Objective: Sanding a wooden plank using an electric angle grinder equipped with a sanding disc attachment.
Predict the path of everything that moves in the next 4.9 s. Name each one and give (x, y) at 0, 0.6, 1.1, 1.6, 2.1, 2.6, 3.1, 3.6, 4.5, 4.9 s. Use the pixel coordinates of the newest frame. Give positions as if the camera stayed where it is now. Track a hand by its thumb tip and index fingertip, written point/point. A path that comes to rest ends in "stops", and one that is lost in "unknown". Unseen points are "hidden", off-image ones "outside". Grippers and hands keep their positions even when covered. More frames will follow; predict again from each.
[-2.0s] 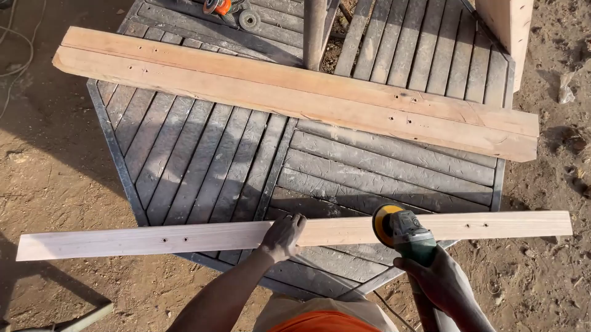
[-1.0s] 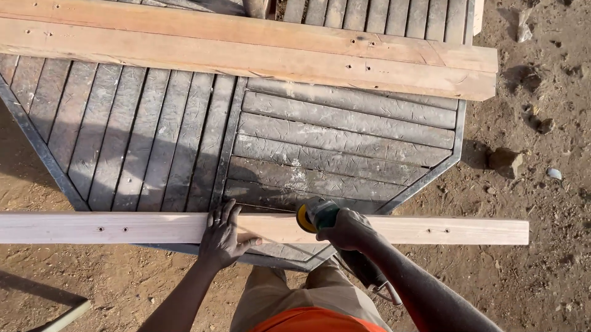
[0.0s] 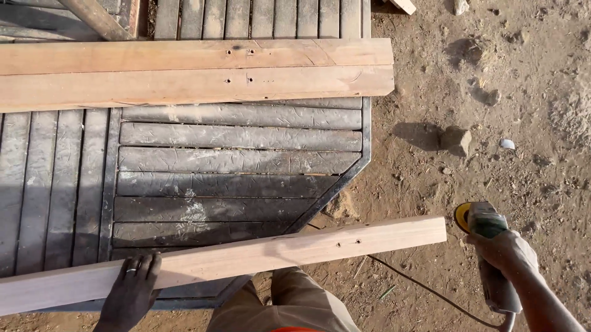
long pale wooden plank: (180, 267) (157, 261) (157, 251) (102, 264) (116, 257) (134, 251) (140, 245) (151, 242) (134, 225) (119, 231)
green angle grinder with yellow sanding disc: (489, 238) (376, 226) (217, 259) (121, 255) (161, 252) (369, 223) (505, 215) (468, 222) (160, 223) (146, 226)
left hand: (160, 290)/(160, 255) (155, 274)/(163, 243) (134, 273)/(114, 232) (87, 287)/(40, 243) (97, 275)/(51, 238) (105, 265)/(59, 236) (103, 263)/(74, 233) (127, 261)/(110, 229) (132, 246)/(113, 212) (124, 252)/(107, 222)
right hand: (467, 240)/(493, 247) (352, 236)/(371, 226) (197, 282)/(217, 268) (93, 281)/(131, 264) (134, 277)/(174, 256) (354, 236)/(361, 224) (488, 222)/(498, 219) (445, 220)/(484, 233) (129, 244)/(175, 226) (116, 248)/(163, 227)

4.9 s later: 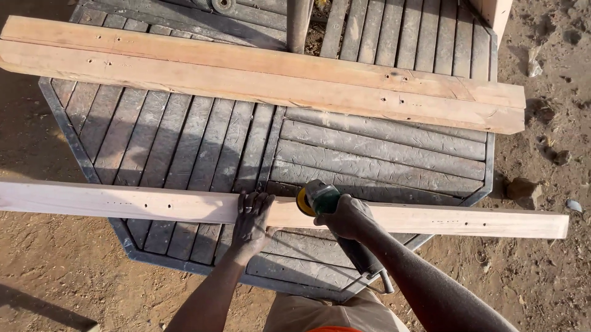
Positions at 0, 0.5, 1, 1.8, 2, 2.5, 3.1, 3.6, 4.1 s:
long pale wooden plank: (277, 211) (286, 211) (289, 211) (283, 213) (285, 220) (277, 206) (278, 207) (294, 211) (297, 211)
green angle grinder with yellow sanding disc: (332, 208) (450, 215) outside (582, 252) (550, 250) (420, 226) (356, 209) (467, 201) outside
left hand: (275, 231)/(273, 201) (273, 228)/(273, 196) (271, 228)/(272, 192) (281, 236)/(280, 198) (287, 240)/(281, 202) (290, 212)/(282, 192) (296, 221)/(287, 202) (294, 224)/(289, 201) (288, 224)/(286, 197)
right hand: (313, 221)/(340, 213) (433, 227)/(444, 222) (590, 231)/outside (550, 250)/(567, 268) (521, 249)/(540, 259) (397, 237)/(414, 228) (335, 221)/(361, 210) (447, 213)/(467, 207) outside

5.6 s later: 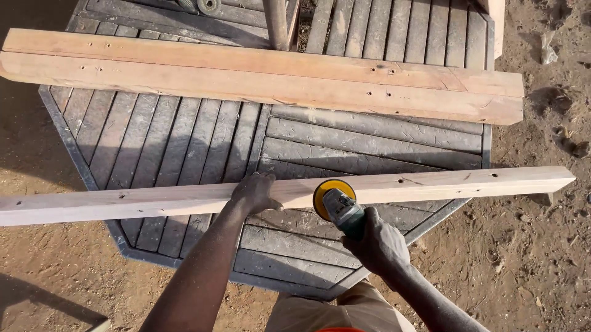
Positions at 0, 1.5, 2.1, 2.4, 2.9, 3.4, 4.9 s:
long pale wooden plank: (268, 196) (269, 201) (272, 211) (279, 215) stops
green angle grinder with yellow sanding disc: (354, 225) outside outside (507, 215) (462, 221) (539, 216) (487, 226)
left hand: (281, 210)/(274, 182) (278, 214)/(268, 190) (274, 231)/(273, 198) (275, 230)/(278, 202) (278, 228)/(284, 200) (271, 224)/(280, 200) (274, 224)/(281, 200)
right hand: (344, 242)/(367, 224) outside (569, 207)/(586, 215) (486, 225)/(509, 214) (450, 233)/(466, 224) (518, 225)/(538, 223) (474, 237)/(498, 234)

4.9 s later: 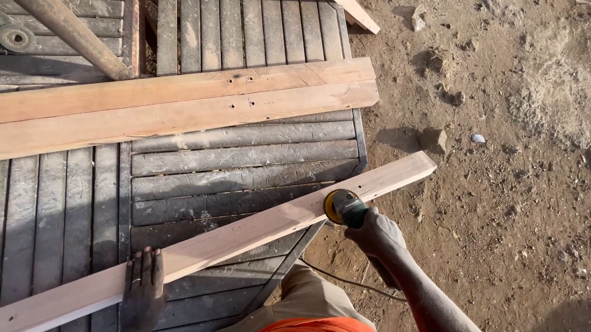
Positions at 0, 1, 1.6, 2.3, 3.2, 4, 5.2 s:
long pale wooden plank: (166, 265) (165, 267) (167, 267) (201, 260) (227, 245) (212, 254) (210, 264)
green angle grinder with yellow sanding disc: (357, 218) (400, 205) (331, 235) (373, 225) (416, 197) (429, 206) (463, 234)
left hand: (159, 278)/(157, 251) (159, 278)/(157, 253) (162, 288)/(157, 253) (285, 243)/(268, 211) (300, 234)/(279, 202) (298, 237)/(275, 205) (303, 238)/(283, 205)
right hand: (347, 233)/(368, 221) (386, 215)/(412, 207) (327, 253)/(343, 233) (370, 241)/(384, 227) (411, 212)/(425, 201) (415, 214)/(431, 212) (444, 238)/(450, 238)

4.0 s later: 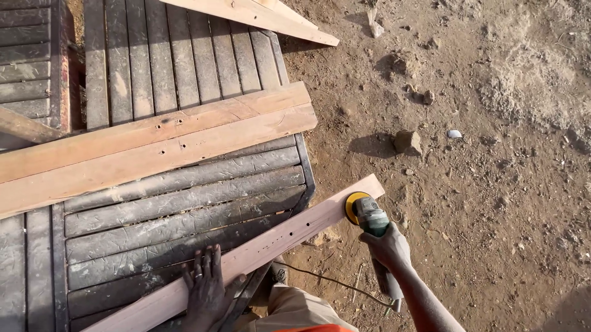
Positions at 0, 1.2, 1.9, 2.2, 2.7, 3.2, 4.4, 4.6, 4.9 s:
long pale wooden plank: (143, 313) (136, 326) (180, 298) (184, 304) (209, 305) (195, 312) (230, 308) (222, 307) (226, 291)
green angle grinder with yellow sanding disc: (376, 227) (409, 254) (437, 201) (442, 193) (442, 186) (464, 199) (464, 210) (454, 207) (454, 223)
left hand: (243, 277)/(216, 246) (248, 278)/(220, 247) (350, 178)/(330, 182) (350, 183)/(327, 176) (347, 193)/(353, 175) (357, 210)/(343, 169) (393, 207)/(374, 197) (389, 213)/(372, 199) (383, 201)/(372, 199)
right hand: (361, 237)/(380, 232) (389, 262)/(398, 259) (429, 215)/(428, 208) (436, 209)/(434, 201) (439, 203)/(434, 195) (458, 216)/(454, 205) (460, 228)/(451, 207) (450, 225)/(442, 208) (456, 242)/(446, 222)

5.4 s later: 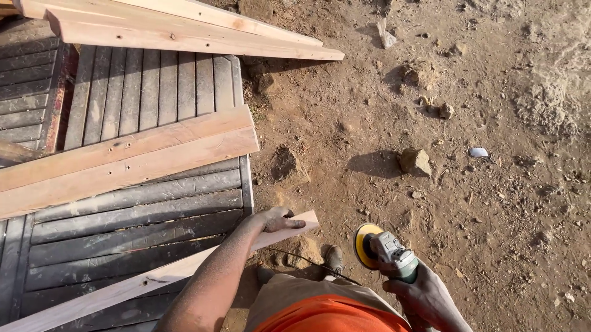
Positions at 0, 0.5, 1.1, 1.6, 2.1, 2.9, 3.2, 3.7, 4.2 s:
long pale wooden plank: (74, 309) (60, 309) (44, 313) (46, 312) (44, 307) (64, 298) (63, 300) (57, 292) (49, 291)
green angle grinder with yellow sanding disc: (401, 267) (377, 256) (361, 258) (364, 253) (364, 272) (378, 268) (368, 257) (361, 267) (351, 248)
left hand: (301, 224)/(292, 208) (300, 251)/(296, 228) (291, 244)/(290, 212) (287, 239)/(287, 212) (280, 231)/(281, 215) (292, 210)/(282, 208) (293, 253)/(290, 215) (275, 237)/(278, 196) (273, 240)/(276, 192)
right hand: (386, 287)/(395, 271) (364, 274)/(371, 259) (348, 276)/(351, 261) (347, 270)/(351, 248) (355, 297)/(355, 265) (363, 287)/(372, 266) (354, 277)/(360, 255) (350, 290)/(356, 271) (334, 264)/(340, 251)

